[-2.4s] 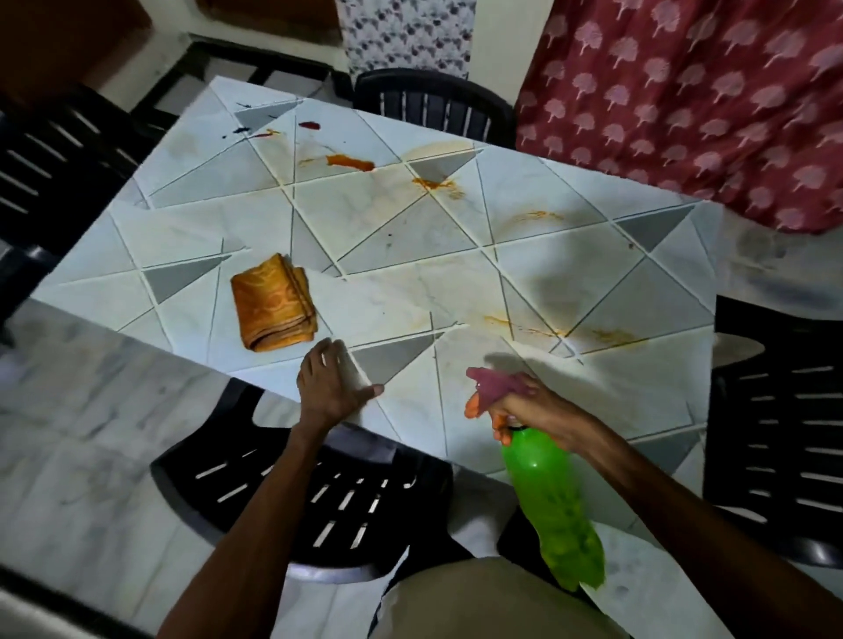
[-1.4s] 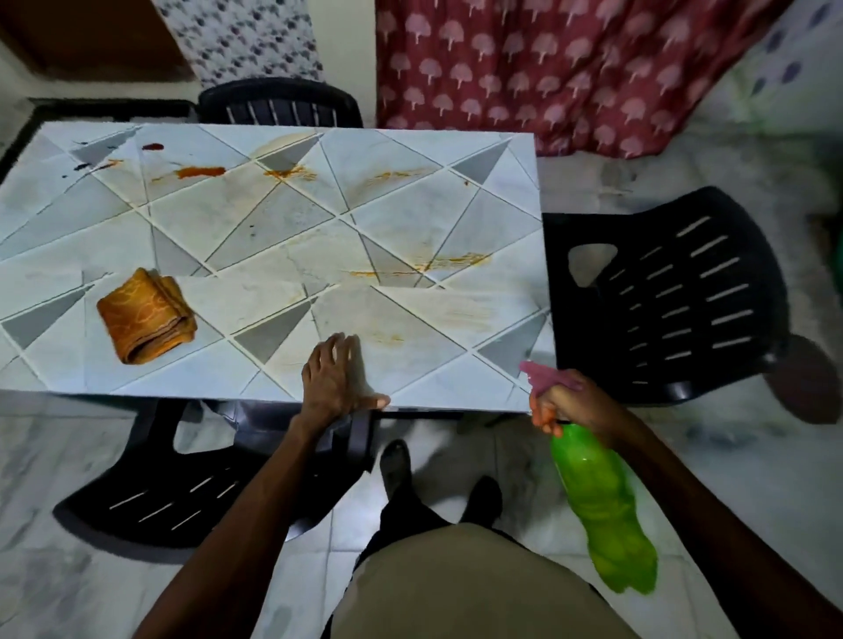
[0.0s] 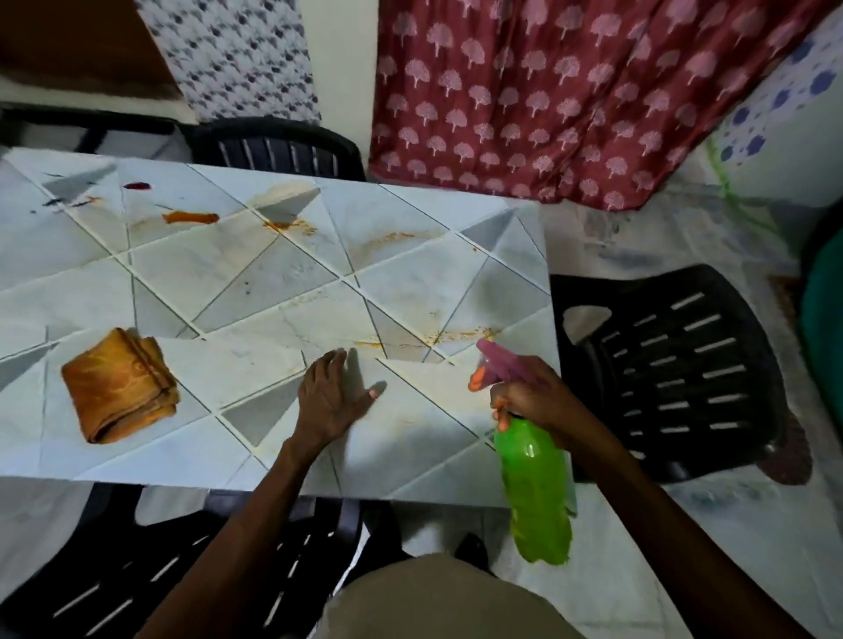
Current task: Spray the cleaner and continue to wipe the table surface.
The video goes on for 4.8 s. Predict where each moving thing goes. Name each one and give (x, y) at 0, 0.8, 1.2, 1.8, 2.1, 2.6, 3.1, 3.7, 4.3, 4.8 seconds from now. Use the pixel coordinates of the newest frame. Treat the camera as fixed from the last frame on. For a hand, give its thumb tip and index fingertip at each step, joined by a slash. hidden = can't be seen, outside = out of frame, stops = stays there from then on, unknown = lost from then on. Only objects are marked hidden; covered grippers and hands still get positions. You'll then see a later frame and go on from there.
green spray bottle with pink nozzle: (532, 474) (178, 272) (69, 239) (72, 252) stops
orange patterned cloth: (120, 385) (121, 385) (136, 384) (137, 385) (128, 370) (329, 325) (493, 332) (487, 332) (482, 336) (487, 315)
left hand: (381, 391)/(344, 362) (135, 345)/(118, 340) (119, 351)/(99, 351) (92, 373)/(66, 392) (97, 351)/(83, 366) (303, 302)/(298, 311) (495, 313)/(465, 307) (428, 309)/(441, 316) (429, 321)/(441, 327) (444, 296)/(444, 297)
right hand: (485, 376)/(469, 368) (86, 213)/(75, 176) outside (46, 258)/(71, 190) (180, 343)/(180, 331) (378, 299)/(357, 317) (515, 308)/(489, 315) (536, 320)/(528, 318) (448, 358)/(458, 344) (533, 291)/(526, 282)

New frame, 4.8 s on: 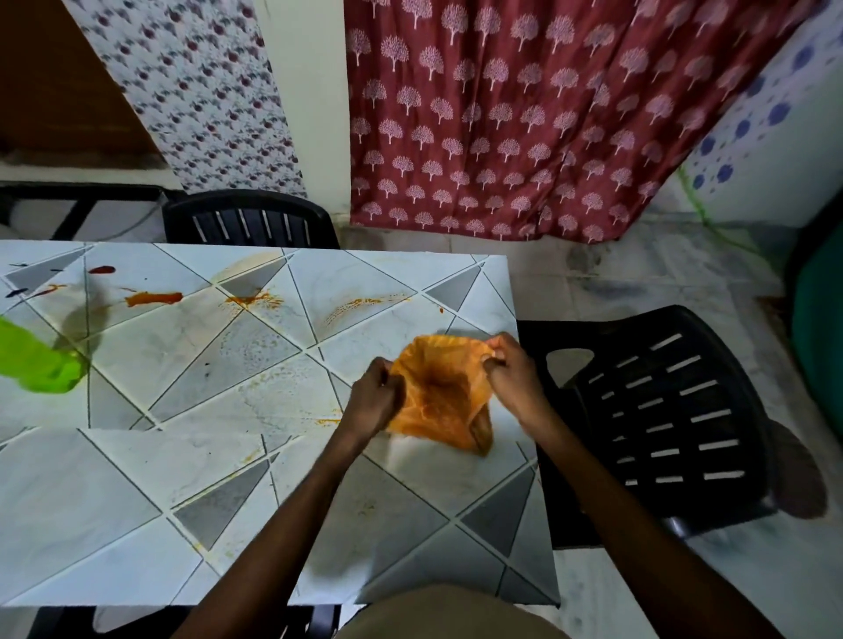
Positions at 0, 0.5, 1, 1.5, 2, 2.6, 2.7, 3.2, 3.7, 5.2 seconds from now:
orange patterned cloth: (441, 391) (431, 317) (425, 398) (424, 418) (424, 423) (421, 417) (422, 426) (428, 468) (427, 467) (423, 345)
left hand: (396, 375)/(397, 375) (369, 285)/(371, 282) (408, 440)/(387, 439) (381, 399)/(373, 383) (388, 379)/(377, 372) (386, 457)/(376, 463) (391, 478)/(360, 486) (384, 465)/(372, 462) (357, 466)/(335, 468) (319, 302)/(320, 305)
right hand: (487, 362)/(480, 353) (525, 292)/(518, 291) (503, 425)/(496, 425) (475, 402)/(477, 394) (462, 382)/(462, 371) (495, 470)/(486, 464) (496, 493)/(485, 479) (494, 445)/(500, 444) (483, 466)/(503, 457) (497, 296)/(516, 300)

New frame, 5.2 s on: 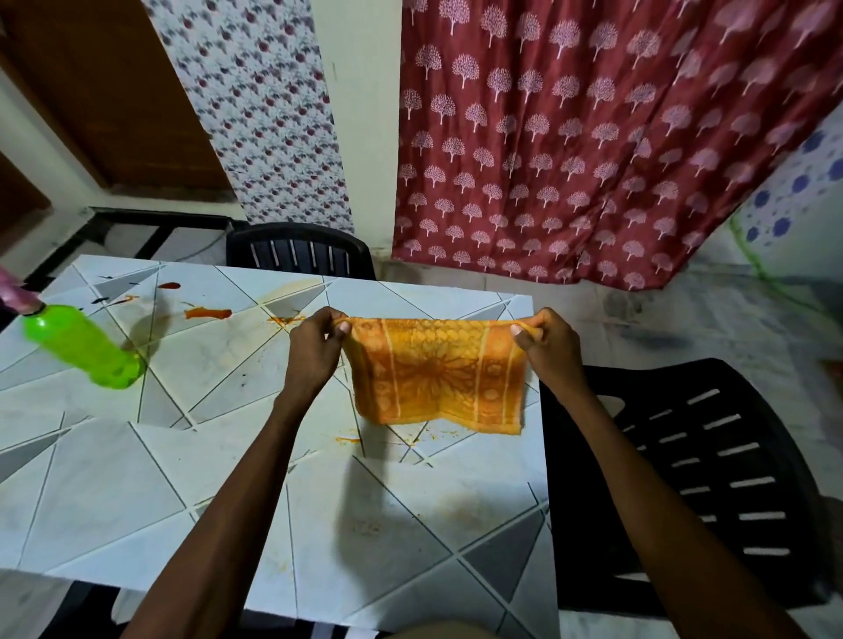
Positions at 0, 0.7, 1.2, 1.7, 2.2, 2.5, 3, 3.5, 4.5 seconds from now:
orange patterned cloth: (437, 372) (425, 387) (433, 387) (430, 380) (417, 380) (413, 352) (432, 365) (442, 436) (424, 411)
left hand: (345, 324)/(346, 327) (431, 316)/(423, 309) (459, 329)/(454, 320) (416, 341)/(432, 326) (394, 325)/(405, 318) (367, 318)/(379, 301) (388, 329)/(390, 299) (400, 436)/(411, 410) (401, 381)/(398, 378)
right hand: (511, 330)/(529, 336) (456, 328)/(454, 320) (457, 336)/(465, 318) (474, 374)/(469, 352) (453, 365)/(457, 353) (462, 361)/(461, 355) (476, 338)/(484, 334) (482, 436)/(482, 432) (443, 419)/(440, 396)

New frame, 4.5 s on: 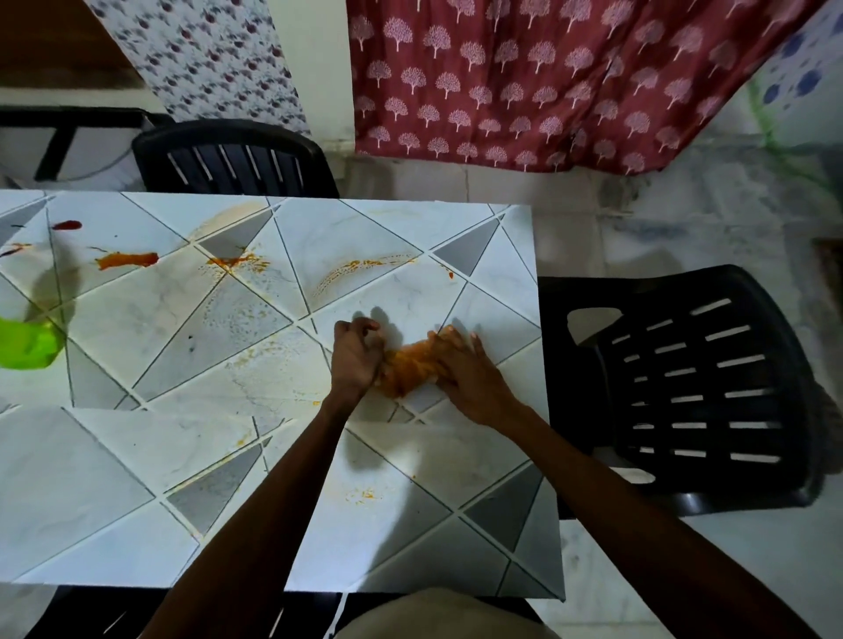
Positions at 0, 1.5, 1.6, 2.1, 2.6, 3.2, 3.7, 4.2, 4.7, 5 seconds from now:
orange patterned cloth: (410, 366) (513, 270) (514, 266) (504, 275) (489, 277) (474, 266) (448, 271) (402, 275) (364, 271) (355, 216)
left hand: (379, 336)/(375, 330) (441, 298)/(429, 231) (442, 297)/(429, 232) (443, 296)/(430, 232) (440, 295)/(424, 235) (389, 284)/(377, 237) (380, 284)/(367, 238) (326, 267)/(317, 245) (309, 291)/(289, 261) (304, 292)/(286, 262)
right hand: (433, 374)/(427, 346) (491, 290)/(498, 257) (495, 285)/(506, 252) (487, 302)/(485, 265) (470, 301)/(470, 267) (457, 286)/(466, 255) (431, 292)/(435, 257) (387, 303)/(384, 267) (357, 302)/(347, 269) (335, 226)/(342, 197)

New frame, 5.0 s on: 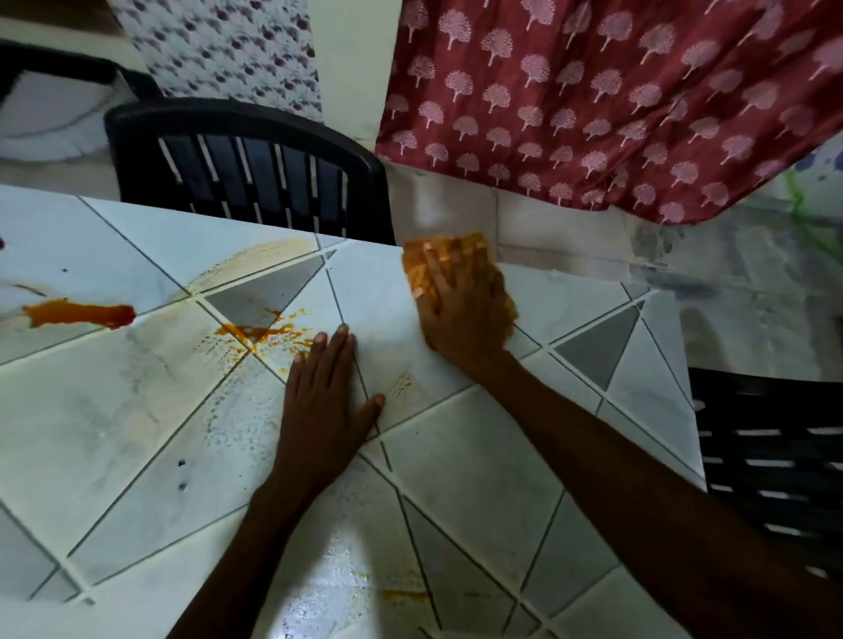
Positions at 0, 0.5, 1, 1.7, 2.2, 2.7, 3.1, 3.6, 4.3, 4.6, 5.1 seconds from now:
orange patterned cloth: (454, 279) (453, 284) (440, 282) (314, 359) (284, 352) (246, 335) (244, 263) (270, 272) (372, 402) (422, 339) (434, 319)
left hand: (379, 395)/(349, 338) (370, 399)/(343, 343) (349, 402)/(328, 351) (216, 418)/(161, 376) (210, 418)/(158, 373) (215, 417)/(164, 372) (215, 415)/(165, 373) (214, 413)/(170, 374) (263, 411)/(209, 354) (364, 446)/(312, 358) (366, 446)/(315, 353)
right hand: (424, 291)/(435, 248) (418, 294)/(437, 248) (401, 289)/(421, 244) (298, 410)/(285, 356) (272, 397)/(262, 346) (223, 378)/(218, 322) (203, 284)/(216, 231) (229, 296)/(241, 242) (358, 452)/(342, 400) (391, 371)/(396, 318) (406, 344)/(413, 291)

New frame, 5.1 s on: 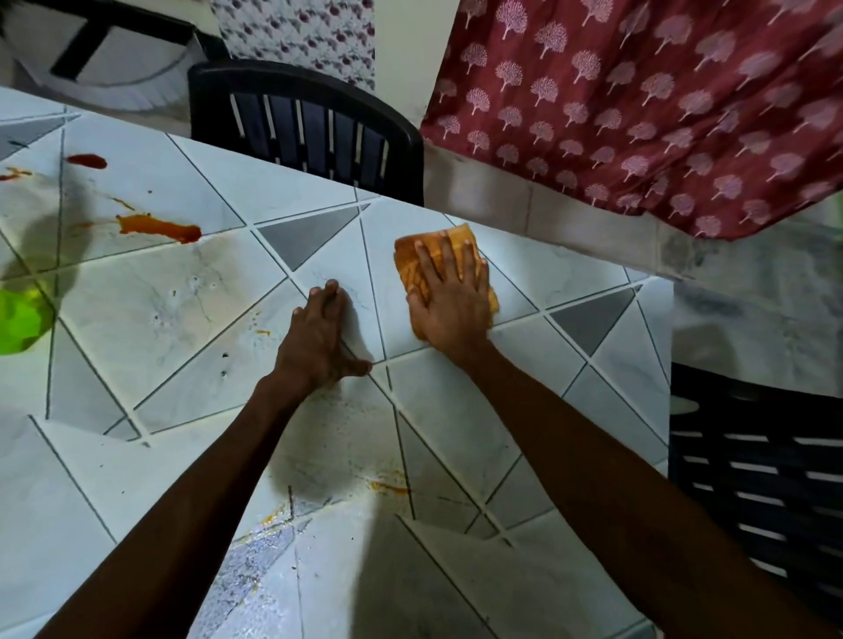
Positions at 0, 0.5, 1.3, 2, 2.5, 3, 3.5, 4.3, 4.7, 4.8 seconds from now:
orange patterned cloth: (443, 271) (473, 311) (527, 318) (589, 432) (627, 377) (652, 354) (650, 519) (642, 528) (611, 482) (608, 564)
left hand: (370, 369)/(338, 286) (371, 375)/(340, 285) (454, 418)/(460, 322) (512, 393)/(486, 339) (534, 398)/(519, 339) (533, 397)/(519, 339) (539, 436)/(520, 375) (531, 456)/(517, 394) (537, 459)/(523, 396) (539, 459)/(523, 396)
right hand: (415, 290)/(428, 246) (449, 333)/(455, 290) (500, 334)/(512, 295) (559, 452)/(575, 404) (597, 379)/(621, 344) (626, 356)/(648, 329) (621, 525)/(643, 478) (612, 538)/(630, 487) (581, 496)/(601, 447) (573, 582)/(600, 527)

